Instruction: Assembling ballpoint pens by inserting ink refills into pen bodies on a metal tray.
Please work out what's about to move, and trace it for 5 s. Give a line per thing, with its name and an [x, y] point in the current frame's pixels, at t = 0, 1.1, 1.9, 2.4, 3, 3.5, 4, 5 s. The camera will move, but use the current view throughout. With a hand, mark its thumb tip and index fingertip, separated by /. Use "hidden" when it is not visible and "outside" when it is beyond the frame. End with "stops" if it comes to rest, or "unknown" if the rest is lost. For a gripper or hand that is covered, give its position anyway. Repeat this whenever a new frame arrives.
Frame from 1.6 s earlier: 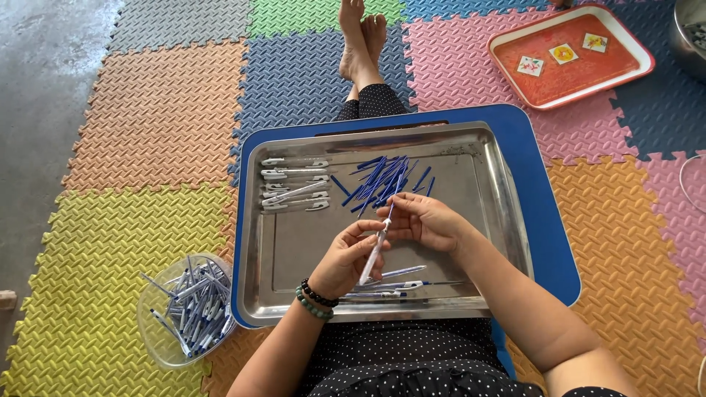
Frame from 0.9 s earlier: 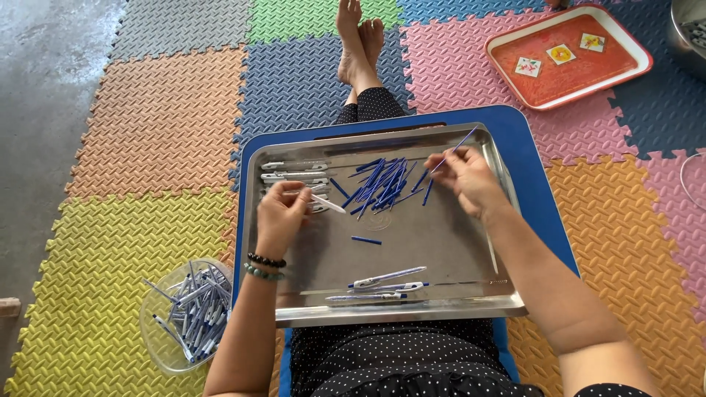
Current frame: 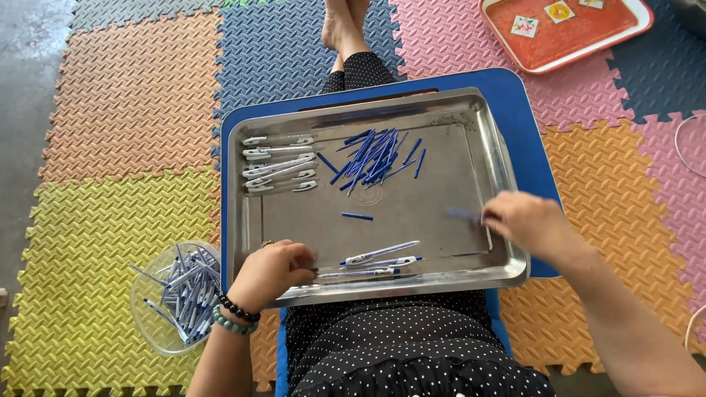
white pen body: [359, 272] [352, 242] [366, 209] [369, 211] [370, 210] [372, 217] [381, 230] [352, 233]
thin blue ink refill: [466, 215] [407, 170] [405, 184] [406, 192] [395, 208] hidden hidden hidden
left hand: [311, 278]/[309, 267] [356, 239]/[369, 222] [363, 202]/[365, 185] [364, 206]/[367, 187] [366, 206]/[365, 188] [369, 214]/[372, 192] [379, 231]/[388, 209] [356, 214]/[368, 201]
right hand: [486, 224]/[488, 214] [387, 182]/[388, 185] [374, 191]/[379, 187] [372, 201]/[379, 196] [372, 206]/[373, 201] [390, 175]/[402, 158] [402, 165]/[394, 174] [403, 169]/[396, 180]

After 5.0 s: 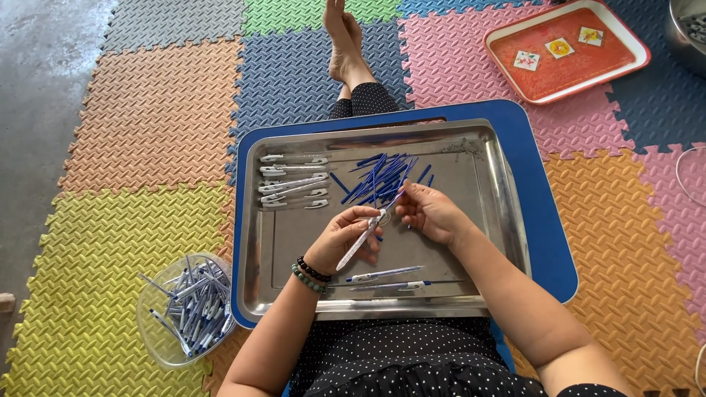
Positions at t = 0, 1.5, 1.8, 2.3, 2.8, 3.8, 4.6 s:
white pen body: [360, 240] [293, 222] stops
white pen body: [385, 272] [390, 270] [396, 256] [373, 226] [386, 242] [373, 225] [376, 224]
thin blue ink refill: [398, 197] [505, 140] [511, 139] [507, 141] [448, 159] [406, 199] [405, 210]
left hand: [364, 222]/[376, 211] [399, 263]/[395, 252] [400, 264]/[404, 252] [373, 235]/[380, 202] [375, 244]/[379, 225] [373, 228]/[371, 195] [377, 228]/[368, 192]
right hand: [410, 181]/[403, 191] [493, 137]/[487, 133] [497, 135]/[491, 131] [496, 137]/[486, 137] [436, 159]/[428, 166] [379, 216]/[380, 209] [373, 220]/[379, 214]

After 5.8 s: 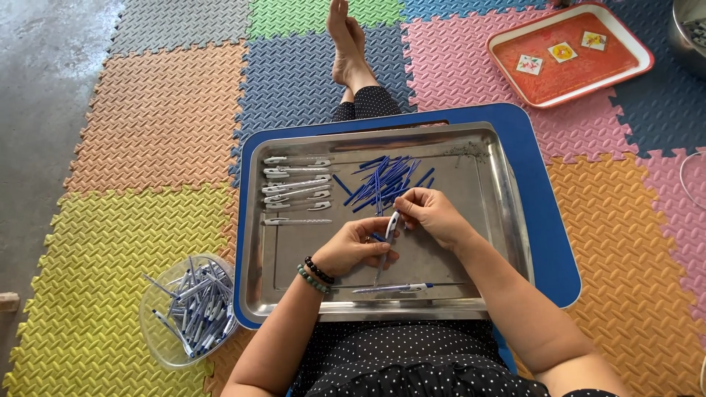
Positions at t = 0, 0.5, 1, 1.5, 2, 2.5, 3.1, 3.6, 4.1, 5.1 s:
white pen body: [387, 243] [382, 249] [368, 240] [359, 219] [334, 222] [351, 233] [295, 206] hidden hidden hidden
white pen body: [393, 288] [393, 288] [393, 288] [393, 288] [393, 288] [393, 288] [393, 288] [393, 288] [414, 288] [382, 222]
thin blue ink refill: hidden hidden hidden hidden [391, 200] [409, 191] [504, 148] [412, 189] [371, 230] [422, 184]
left hand: [388, 246]/[395, 220] [382, 247]/[385, 203] [370, 223]/[381, 217] [359, 211]/[374, 216] [342, 207]/[356, 206] [358, 214]/[368, 213] [290, 203]/[284, 208] [377, 270]/[372, 259] [406, 296]/[405, 288] [381, 221]/[378, 199]
right hand: [393, 197]/[399, 208] [420, 180]/[421, 188] [387, 206]/[378, 210] [386, 219]/[376, 217] [411, 192]/[407, 185] [410, 187]/[400, 187] [496, 147]/[491, 146] [405, 196]/[402, 191] [378, 236]/[379, 231] [408, 192]/[406, 188]

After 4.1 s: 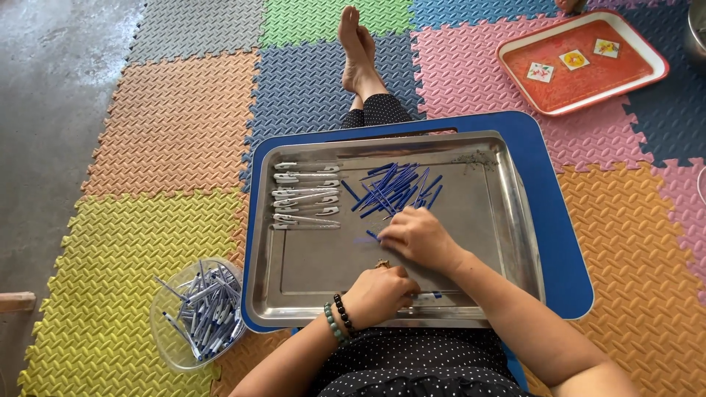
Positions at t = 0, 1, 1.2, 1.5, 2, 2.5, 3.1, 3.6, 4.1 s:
white pen body: [417, 296] [386, 230] [387, 230] [386, 231] [388, 233] [386, 232] [392, 248] stops
thin blue ink refill: [375, 237] [425, 192] [415, 198] [415, 203] [410, 214] hidden hidden hidden hidden
left hand: [409, 304]/[409, 296] [385, 229]/[382, 207] [386, 230]/[383, 208] [385, 229]/[382, 208] [386, 229]/[382, 209] [386, 229]/[384, 209] [392, 246]/[397, 226] stops
right hand: [381, 244]/[383, 238] [412, 200]/[410, 196] [397, 211]/[397, 205] [392, 219]/[396, 212] [388, 223]/[394, 216] [408, 208]/[417, 181] [399, 208]/[399, 218] [401, 209]/[400, 216] [403, 209]/[409, 217]

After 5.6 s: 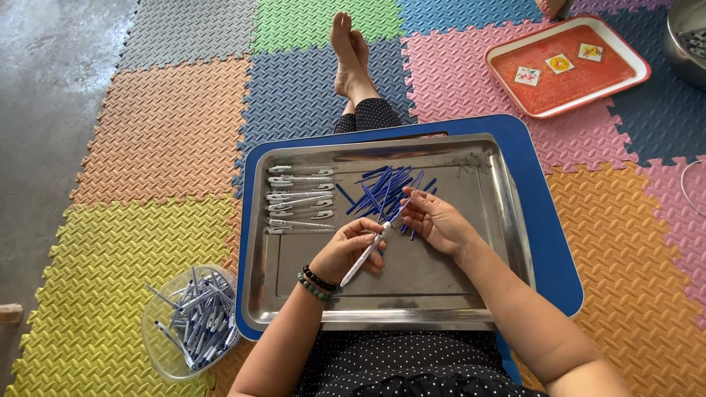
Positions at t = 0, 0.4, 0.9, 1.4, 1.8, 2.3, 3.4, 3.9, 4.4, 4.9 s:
white pen body: [365, 256] [370, 258] [306, 179] hidden hidden hidden hidden hidden hidden hidden
thin blue ink refill: [407, 200] [410, 197] [495, 149] [503, 156] [533, 152] [547, 156] [519, 149] [624, 72] [525, 163] [520, 164]
bunch of white and blue pens: hidden hidden hidden hidden hidden hidden [217, 295] [216, 302] [198, 321] [143, 344]
left hand: [369, 235]/[378, 228] [376, 239]/[384, 231] [302, 187]/[311, 178] [332, 196]/[321, 173] [217, 151]/[189, 123] [243, 256]/[192, 243] [243, 294]/[215, 297] [243, 293]/[220, 302] [192, 314]/[181, 315] [124, 345]/[114, 344]
right hand: [416, 191]/[405, 187] [412, 199]/[404, 199] [482, 158]/[484, 159] [491, 162]/[490, 165] [532, 151]/[532, 153] [544, 154]/[546, 157] [506, 157]/[506, 160] [626, 82]/[595, 82] [514, 170]/[517, 176] [509, 177]/[513, 177]

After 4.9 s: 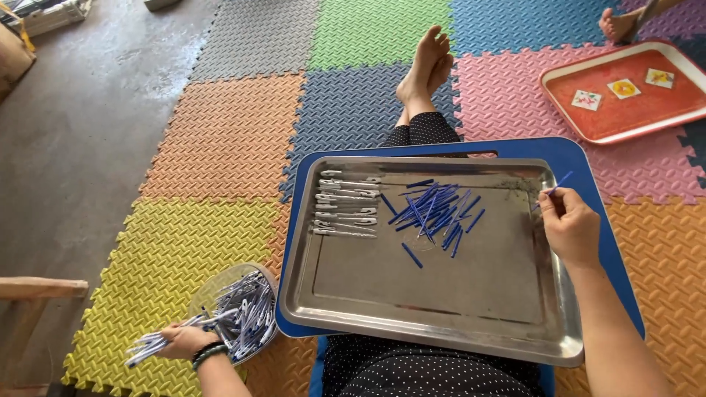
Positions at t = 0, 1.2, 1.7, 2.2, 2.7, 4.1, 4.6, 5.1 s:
thin blue ink refill: [557, 184] [546, 189] [546, 188] [506, 181] [454, 197] [450, 211] [448, 217] [449, 218]
bunch of white and blue pens: [176, 335] [457, 295] [446, 293] stops
white pen with blue tip: hidden hidden [414, 259] [419, 243] [391, 197] [417, 237] stops
left hand: [160, 334]/[152, 333] [472, 323]/[463, 281] [403, 272]/[411, 259] [417, 252]/[422, 244] [386, 213]/[389, 189] [408, 224]/[413, 205] stops
right hand: [545, 197]/[549, 197] [537, 198]/[540, 200] [537, 198]/[541, 199] [492, 196]/[493, 190] [437, 204]/[434, 210] [427, 227]/[432, 217] [421, 234]/[429, 222] [419, 229]/[426, 220]

